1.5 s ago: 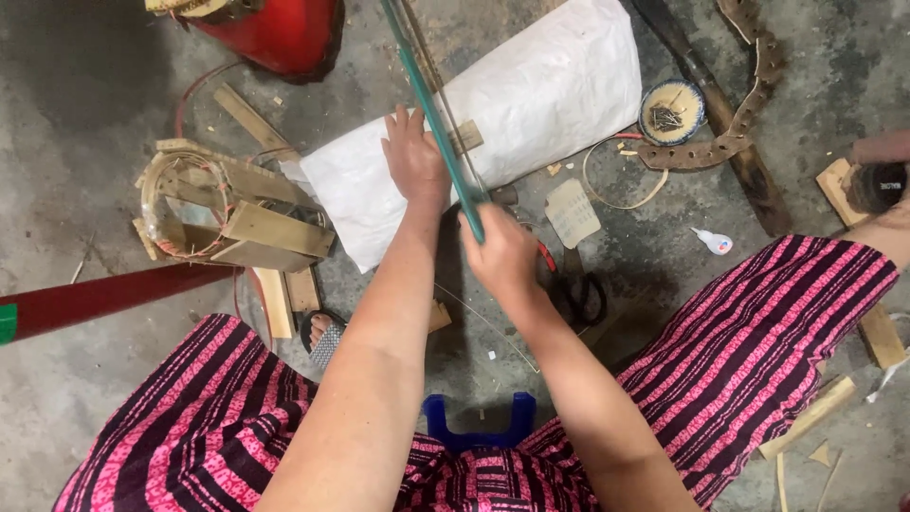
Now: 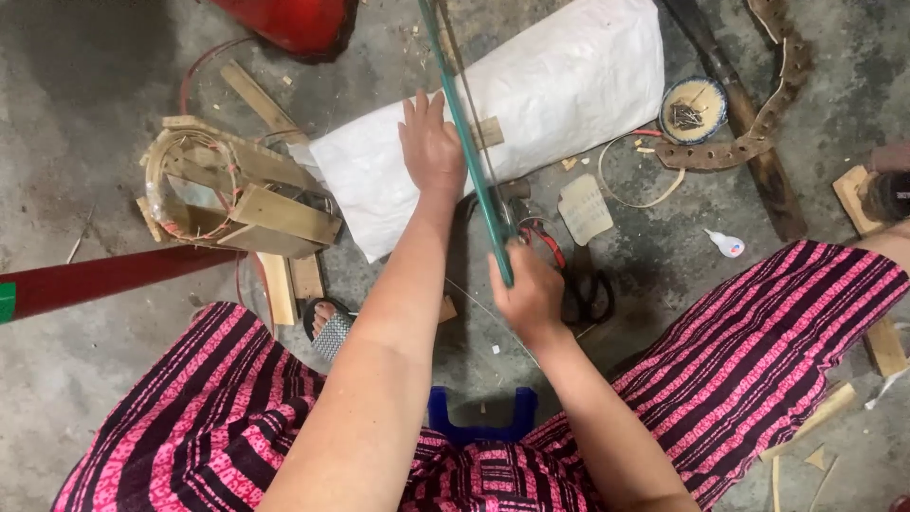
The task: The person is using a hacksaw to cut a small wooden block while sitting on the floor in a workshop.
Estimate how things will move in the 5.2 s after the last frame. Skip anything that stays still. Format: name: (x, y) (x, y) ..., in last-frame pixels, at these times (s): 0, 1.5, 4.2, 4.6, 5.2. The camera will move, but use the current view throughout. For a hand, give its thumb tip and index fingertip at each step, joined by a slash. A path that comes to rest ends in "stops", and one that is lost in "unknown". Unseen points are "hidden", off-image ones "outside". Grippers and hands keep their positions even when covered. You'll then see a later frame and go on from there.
teal hacksaw: (464, 135) (464, 138) (639, 316) stops
small flat wooden block: (476, 137) (619, 389) stops
left hand: (443, 130)/(440, 95) (369, 159)/(349, 126) unknown
right hand: (496, 256)/(505, 247) (493, 265)/(505, 256) outside outside outside

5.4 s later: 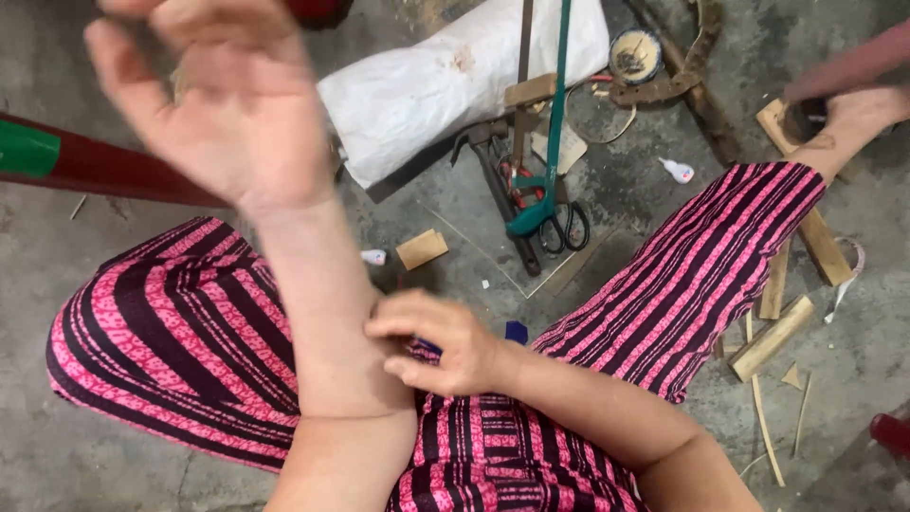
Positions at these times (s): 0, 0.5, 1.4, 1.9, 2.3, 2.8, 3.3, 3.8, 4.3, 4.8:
teal hacksaw: (557, 100) (557, 100) (554, 107) (551, 108) (568, 105) (576, 107) (560, 110) (599, 95) stops
small flat wooden block: (530, 90) (530, 90) hidden hidden (497, 89) (514, 83) (536, 74) (591, 174) (610, 188) (575, 176)
left hand: (96, 42)/(111, 14) (106, 46)/(109, 14) (556, 89)/(544, 58) (539, 96)/(524, 90) (498, 86)/(493, 83) (499, 75)/(500, 59) (498, 98)/(501, 82) (563, 178)/(578, 149) (604, 185)/(596, 165) (547, 167)/(552, 148)
right hand: (395, 363)/(376, 332) (406, 362)/(390, 341) (538, 232)/(540, 232) (531, 227)/(529, 232) (542, 223)/(541, 217) (562, 211)/(568, 199) (547, 214)/(558, 222) (626, 197)/(623, 169) (639, 202)/(641, 186) (619, 176)/(618, 153)

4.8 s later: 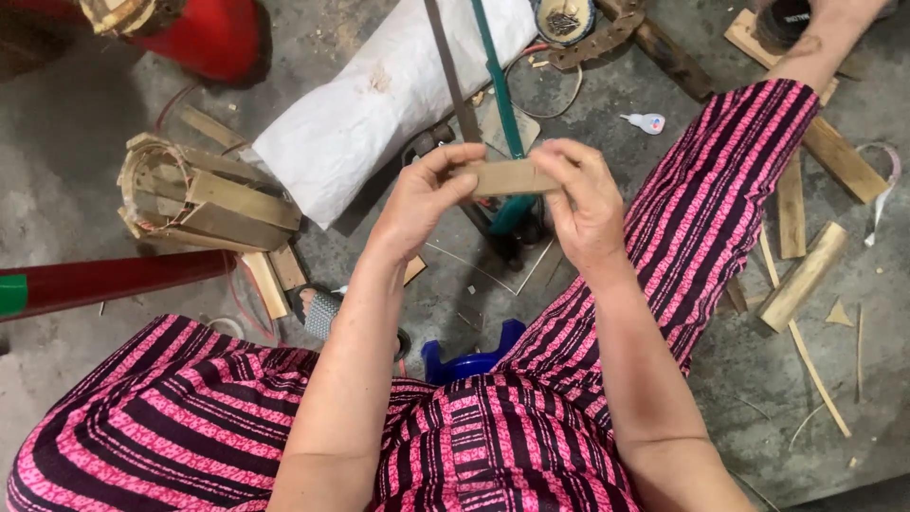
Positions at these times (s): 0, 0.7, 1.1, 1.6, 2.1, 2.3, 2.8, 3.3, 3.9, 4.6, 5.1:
teal hacksaw: (499, 91) (517, 87) (519, 87) (517, 83) (502, 51) (463, 18) (374, 64) (358, 82) (343, 67) stops
small flat wooden block: (506, 176) (375, 111) (390, 95) (391, 90) (397, 100) stops
left hand: (475, 173)/(480, 149) (356, 134)/(353, 109) (372, 113)/(366, 95) (384, 104)/(377, 91) (366, 80)/(361, 80) (368, 89)/(363, 86) (372, 100)/(354, 75) (373, 94)/(359, 79) (367, 84)/(359, 77) (370, 109)/(355, 74) (371, 104)/(359, 77)
right hand: (545, 171)/(537, 148) (535, 204)/(556, 205) (537, 204)/(550, 210) (540, 198)/(539, 195) (540, 152)/(539, 150) (493, 130)/(490, 138) (418, 146)/(422, 147) (413, 162)/(417, 158) (404, 149)/(408, 146) (415, 162)/(417, 153) (411, 158)/(414, 153)

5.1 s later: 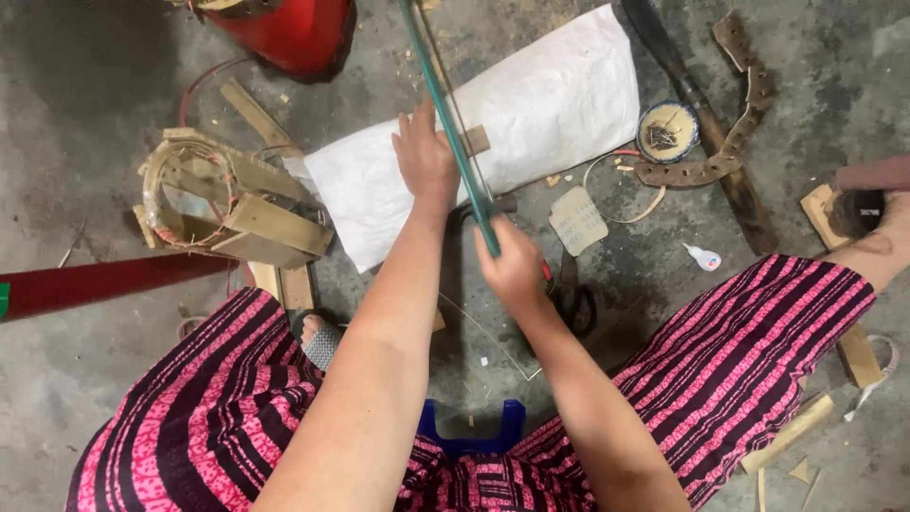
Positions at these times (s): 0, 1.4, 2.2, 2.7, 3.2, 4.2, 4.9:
teal hacksaw: (444, 111) (463, 156) (467, 164) (442, 97) (442, 105) (460, 152) (460, 145)
right hand: (482, 234)/(488, 231) (502, 283)/(506, 269) (507, 293)/(509, 289) (476, 216)/(483, 219) (479, 220)/(485, 217) (498, 272)/(507, 279) (494, 261)/(502, 266)

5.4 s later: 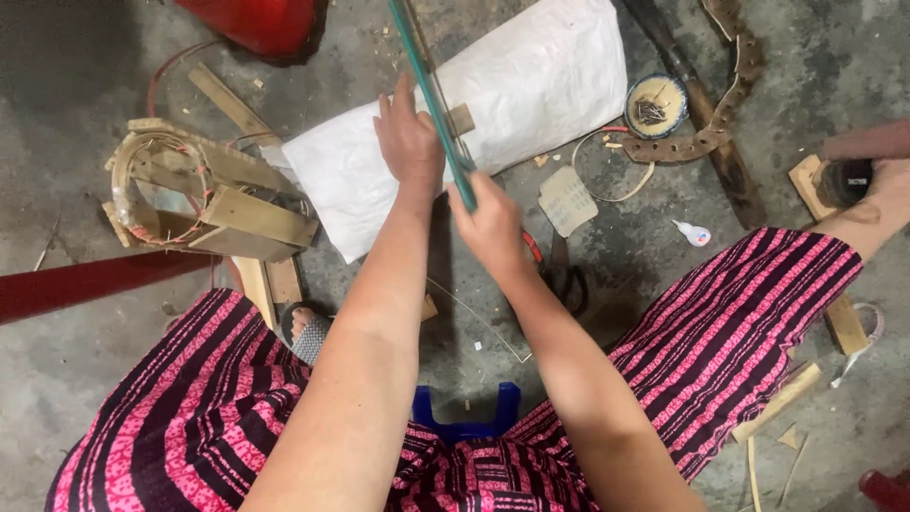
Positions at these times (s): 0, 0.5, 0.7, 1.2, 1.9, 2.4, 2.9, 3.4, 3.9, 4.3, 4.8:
teal hacksaw: (422, 77) (418, 70) (434, 107) (416, 76) (411, 77) (417, 82) (447, 137) (456, 157) (431, 92) (434, 106) (453, 164)
left hand: (419, 121)/(405, 78) (419, 121)/(404, 74) (418, 122)/(404, 77) (421, 112)/(403, 75) (426, 100)/(405, 76) (421, 110)/(402, 73) (418, 120)/(406, 75) (418, 120)/(404, 77) (417, 116)/(402, 74) (421, 115)/(407, 75) (423, 111)/(406, 76)
right hand: (457, 193)/(465, 192) (454, 188)/(460, 183) (469, 225)/(476, 229) (453, 193)/(460, 187) (453, 198)/(459, 190) (455, 196)/(462, 185) (486, 255)/(488, 256) (493, 277)/(499, 278) (466, 211)/(473, 202) (470, 221)/(476, 219) (492, 280)/(498, 283)

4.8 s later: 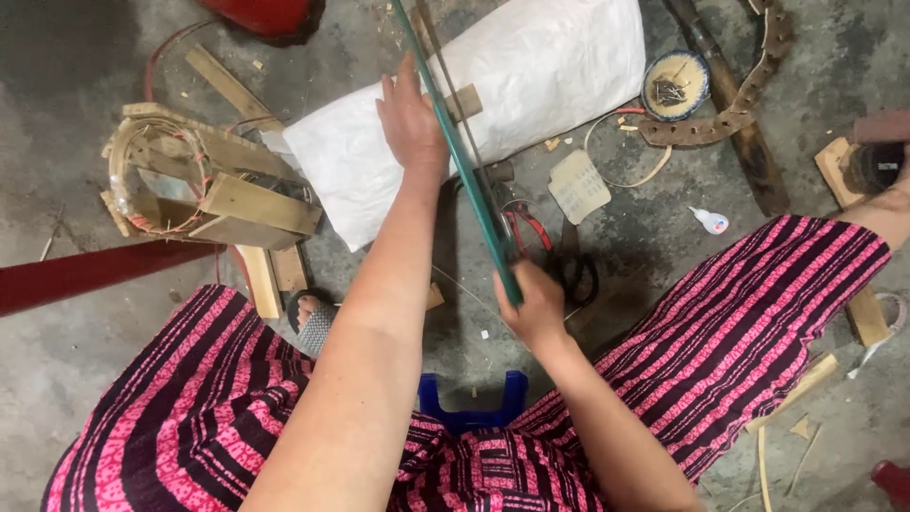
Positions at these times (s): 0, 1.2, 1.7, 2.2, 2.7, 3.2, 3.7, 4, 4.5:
teal hacksaw: (456, 148) (445, 86) (442, 91) (447, 153) (456, 141) (447, 81) (432, 92) (440, 95) (434, 90)
right hand: (496, 269)/(502, 272) (466, 198)/(474, 195) (461, 210)/(470, 212) (494, 286)/(507, 294) (490, 266)/(501, 271) (464, 197)/(474, 201) (459, 220)/(468, 222) (473, 216)/(483, 219) (472, 217)/(481, 216)

